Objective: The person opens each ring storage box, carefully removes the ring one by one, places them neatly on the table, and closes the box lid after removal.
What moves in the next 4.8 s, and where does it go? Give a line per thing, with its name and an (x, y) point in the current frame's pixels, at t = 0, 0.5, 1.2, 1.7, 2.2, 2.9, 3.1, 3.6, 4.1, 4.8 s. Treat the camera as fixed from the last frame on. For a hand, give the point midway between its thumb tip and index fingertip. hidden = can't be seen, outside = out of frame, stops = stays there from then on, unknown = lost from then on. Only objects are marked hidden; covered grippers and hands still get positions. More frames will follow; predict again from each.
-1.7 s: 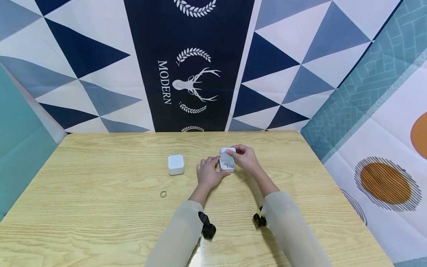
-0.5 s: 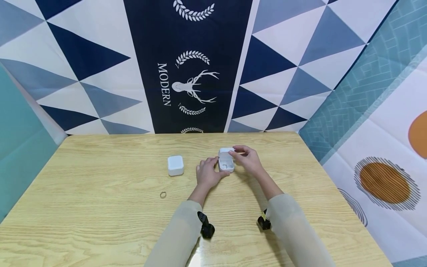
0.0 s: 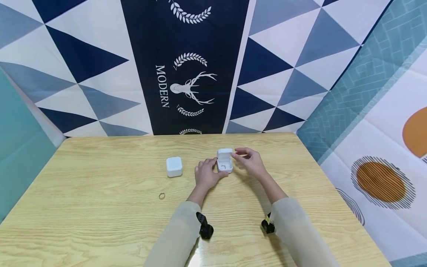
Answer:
right hand: (240, 152) (241, 153) (238, 157) (235, 160) (233, 161) (231, 163) stops

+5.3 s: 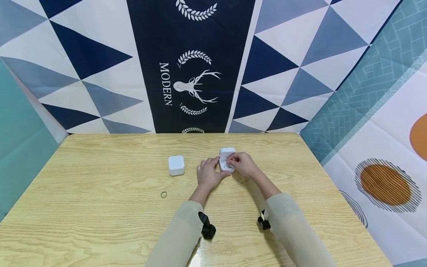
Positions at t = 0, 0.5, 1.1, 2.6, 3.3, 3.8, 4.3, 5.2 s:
small silver ring: (228, 165) (228, 165) (229, 167) (230, 172) (230, 173) (231, 175) (230, 177) (230, 180)
right hand: (234, 162) (235, 163) (236, 165) (237, 171) (237, 171) (237, 172) (237, 174) (237, 178)

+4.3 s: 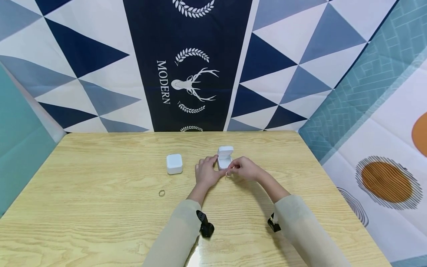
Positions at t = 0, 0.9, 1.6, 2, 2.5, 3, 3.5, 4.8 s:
right hand: (235, 173) (235, 176) (234, 178) (234, 179) (234, 179) (235, 178) (235, 178) (242, 166)

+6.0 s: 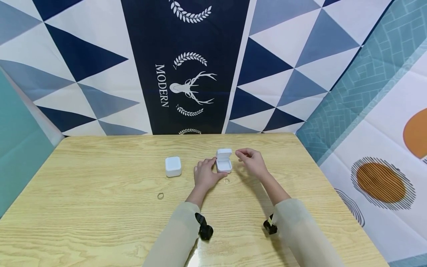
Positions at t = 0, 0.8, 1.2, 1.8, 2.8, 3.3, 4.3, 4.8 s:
right hand: (243, 152) (239, 148) (237, 146) (234, 147) (232, 150) stops

